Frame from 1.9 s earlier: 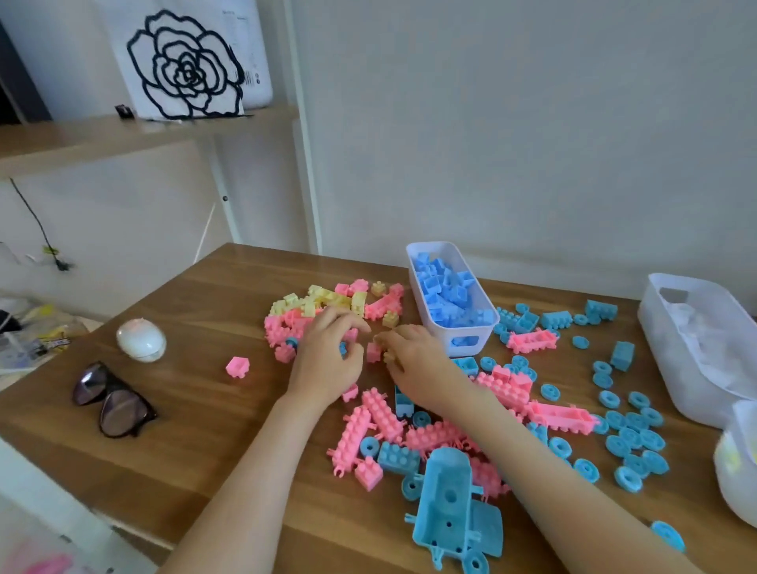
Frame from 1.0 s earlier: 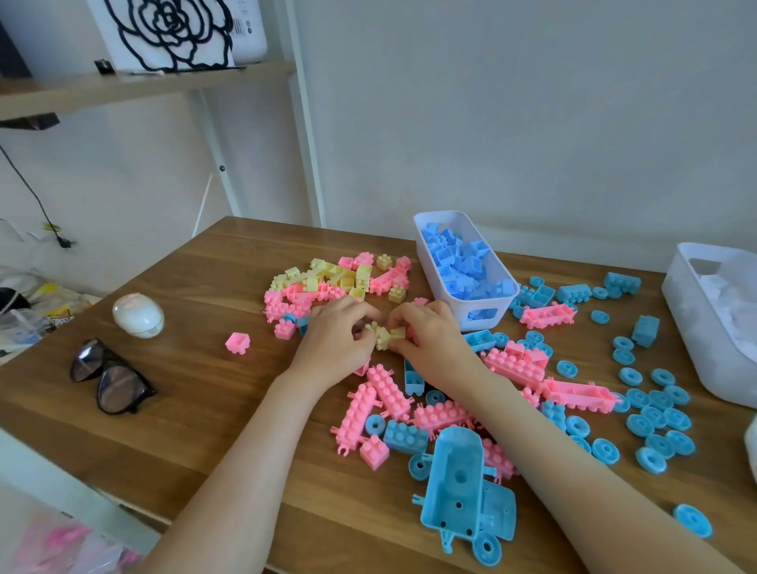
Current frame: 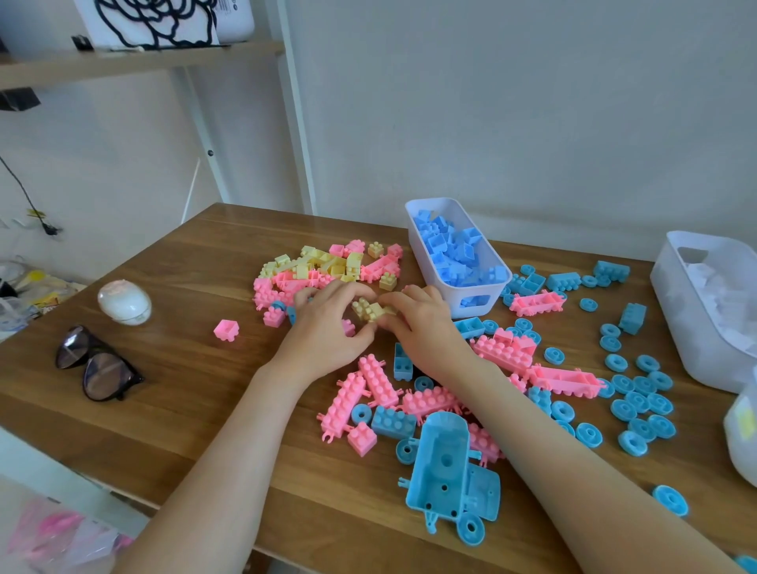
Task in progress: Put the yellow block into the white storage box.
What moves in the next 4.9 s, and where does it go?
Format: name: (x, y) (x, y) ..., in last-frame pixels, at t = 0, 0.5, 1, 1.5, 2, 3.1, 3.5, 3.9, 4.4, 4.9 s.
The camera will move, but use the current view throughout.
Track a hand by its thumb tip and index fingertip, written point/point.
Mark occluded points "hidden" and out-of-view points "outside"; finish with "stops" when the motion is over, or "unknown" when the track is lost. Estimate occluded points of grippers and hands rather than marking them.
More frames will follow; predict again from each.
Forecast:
small yellow block cluster: (370, 310) (372, 293) (601, 291) hidden hidden hidden hidden hidden hidden hidden
left hand: (376, 320)/(376, 294) (380, 301)/(377, 284) (600, 305)/(590, 270) outside outside (248, 323)/(255, 304) (262, 293)/(256, 262) (283, 289)/(278, 278) (275, 294)/(281, 269) (273, 286)/(272, 267)
right hand: (383, 306)/(375, 291) (394, 288)/(379, 274) (612, 293)/(584, 306) outside outside (391, 321)/(382, 275) (390, 278)/(386, 246) (366, 289)/(369, 276) (364, 284)/(336, 244) (345, 292)/(336, 276)

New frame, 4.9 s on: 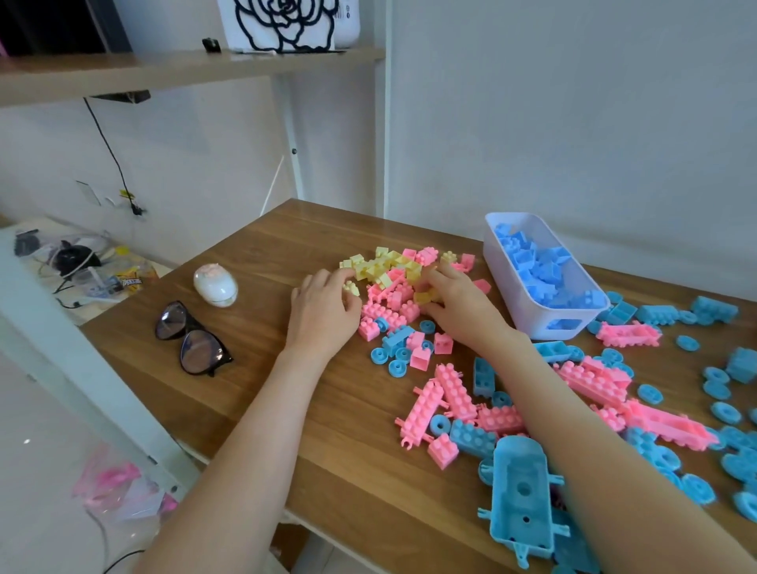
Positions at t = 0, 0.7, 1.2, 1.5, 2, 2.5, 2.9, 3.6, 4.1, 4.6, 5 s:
handful of small yellow blocks: (350, 289) (376, 280) (353, 273) (352, 272) (351, 272) (350, 271) (471, 284) outside hidden hidden hidden
bunch of yellow blocks: (423, 296) (436, 294) (432, 314) (423, 320) (416, 306) (434, 311) (468, 303) outside hidden hidden hidden
left hand: (353, 285)/(351, 266) (378, 282)/(376, 265) (362, 274)/(354, 261) (362, 287)/(366, 269) (378, 288)/(366, 283) (356, 268)/(347, 284) (439, 249)/(431, 270) outside outside outside (449, 291)/(463, 287)
right hand: (420, 299)/(412, 281) (444, 261)/(447, 249) (445, 274)/(452, 258) (417, 300)/(415, 299) (401, 312)/(407, 304) (429, 281)/(427, 288) (468, 266)/(466, 280) outside outside outside (575, 328)/(543, 302)

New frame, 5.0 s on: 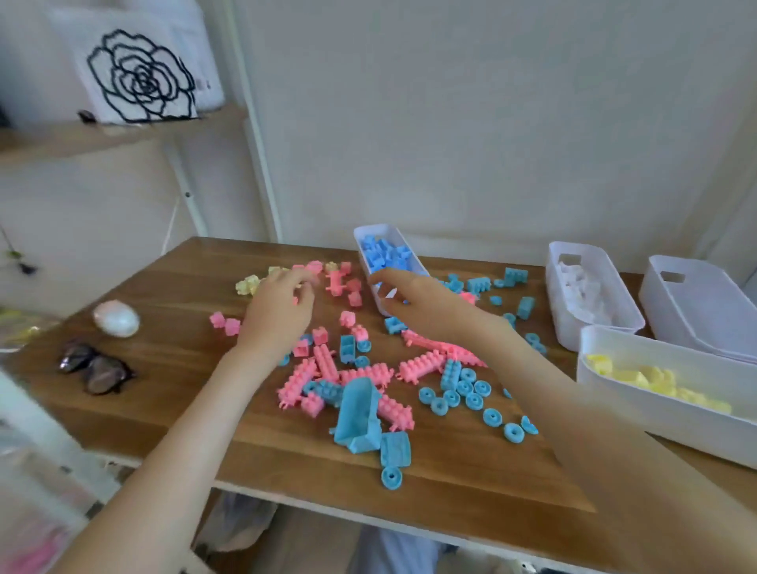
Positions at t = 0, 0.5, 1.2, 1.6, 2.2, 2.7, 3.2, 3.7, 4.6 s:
yellow rectangular block: hidden (262, 281) (270, 292) (261, 279) (357, 276) (540, 300) hidden hidden hidden
handful of long yellow blocks: hidden (291, 279) (297, 288) (314, 271) (437, 281) (708, 336) hidden hidden hidden
left hand: (303, 286)/(316, 283) (249, 285)/(250, 262) (257, 288)/(260, 283) (245, 275)/(243, 268) (335, 272)/(335, 267) (512, 286)/(516, 280) (687, 344)/(687, 341) (697, 348)/(712, 351) (355, 307)/(355, 281)
right hand: (386, 296)/(367, 283) (305, 286)/(285, 261) (294, 295)/(289, 281) (312, 272)/(313, 266) (436, 295)/(432, 274) (699, 351)/(705, 332) outside/(732, 355) (738, 390)/(743, 333) (401, 324)/(384, 298)

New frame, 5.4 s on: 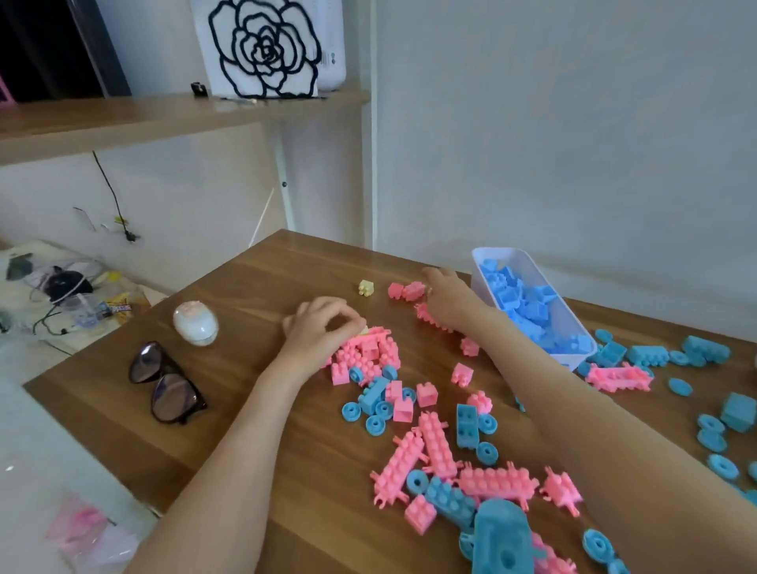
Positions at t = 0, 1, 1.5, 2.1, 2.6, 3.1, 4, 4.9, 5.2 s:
small yellow block: hidden (339, 299) (325, 292) (340, 286) (536, 346) outside hidden hidden hidden
small yellow block: hidden (400, 315) hidden hidden (544, 342) outside hidden hidden hidden
small yellow block: (365, 288) (365, 288) (365, 287) hidden hidden outside hidden hidden hidden
white storage box with yellow blocks: outside outside outside outside outside outside outside (633, 389) (504, 322)
left hand: (362, 317)/(362, 324) (343, 300)/(338, 289) (331, 293)/(324, 285) (351, 292)/(346, 281) (544, 335)/(535, 331) outside outside (680, 443)/(729, 401) (644, 430)/(527, 342)
right hand: (427, 304)/(424, 273) (398, 315)/(385, 302) (376, 293)/(368, 291) (383, 295)/(373, 280) (550, 344)/(544, 332) outside outside outside (684, 378)/(642, 401)

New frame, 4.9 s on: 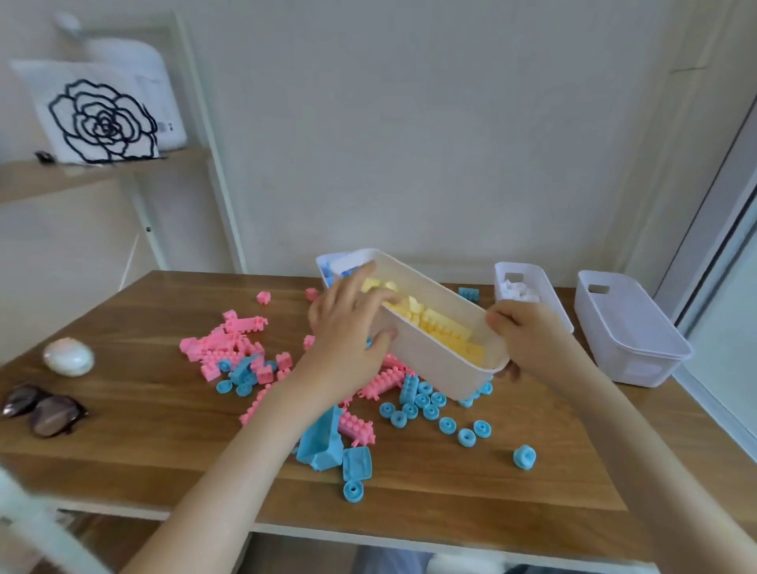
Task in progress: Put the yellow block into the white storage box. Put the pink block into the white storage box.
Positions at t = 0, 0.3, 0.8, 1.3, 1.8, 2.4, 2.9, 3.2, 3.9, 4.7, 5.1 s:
white storage box with yellow blocks: (420, 324) (329, 299) (210, 341) (153, 359) (143, 359) (157, 353) (160, 348) (173, 368) stops
empty white storage box: (629, 327) (629, 327) hidden hidden hidden hidden hidden hidden (629, 331) (659, 354) (691, 359)
empty white storage box: hidden hidden hidden hidden hidden hidden hidden hidden hidden (612, 356) (595, 354)
left hand: (385, 323)/(399, 296) (339, 309)/(312, 293) (198, 349)/(164, 336) (129, 372)/(120, 349) (215, 350)/(202, 320) (170, 376)/(186, 366) (207, 369)/(200, 354) (322, 340)/(321, 314) (596, 382)/(589, 366) (644, 419)/(635, 352) (629, 430)/(603, 368)
right hand: (490, 312)/(478, 323) (394, 294)/(383, 313) (254, 321)/(248, 328) (239, 351)/(207, 340) (260, 353)/(225, 344) (283, 347)/(263, 350) (248, 374)/(228, 365) (336, 348)/(313, 340) (642, 355)/(633, 373) (705, 349)/(684, 380) (728, 340)/(731, 364)

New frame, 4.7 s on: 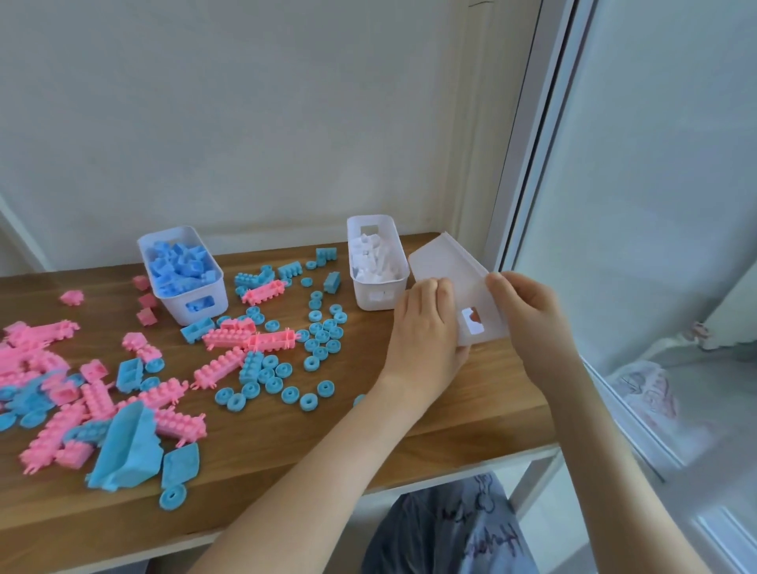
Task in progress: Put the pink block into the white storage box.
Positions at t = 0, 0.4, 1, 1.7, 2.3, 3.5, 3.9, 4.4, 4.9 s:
empty white storage box: (464, 284) (484, 283) (520, 278) (469, 350) (449, 338) (409, 350) stops
empty white storage box: (447, 291) (437, 292) (429, 270) (432, 258) stops
long pink block: (52, 437) (52, 437) (52, 437) (52, 437) hidden hidden (67, 439) (73, 418) (248, 303)
long pink block: (179, 425) (179, 425) (179, 425) (179, 425) (179, 425) (179, 425) (171, 416) (200, 359) (375, 297)
left hand: (465, 343)/(447, 286) (456, 356)/(426, 306) (448, 306)/(435, 266) (385, 293)/(396, 264) (501, 354)/(489, 350) (65, 428)/(88, 399) (69, 451)/(69, 424) (61, 421)/(36, 423) (243, 306)/(224, 303)
right hand: (489, 272)/(483, 303) (507, 261)/(513, 281) (586, 290)/(594, 299) (546, 329)/(551, 348) (528, 324)/(523, 341) (200, 405)/(168, 383) (164, 423)/(145, 396) (204, 367)/(193, 339) (380, 296)/(375, 290)

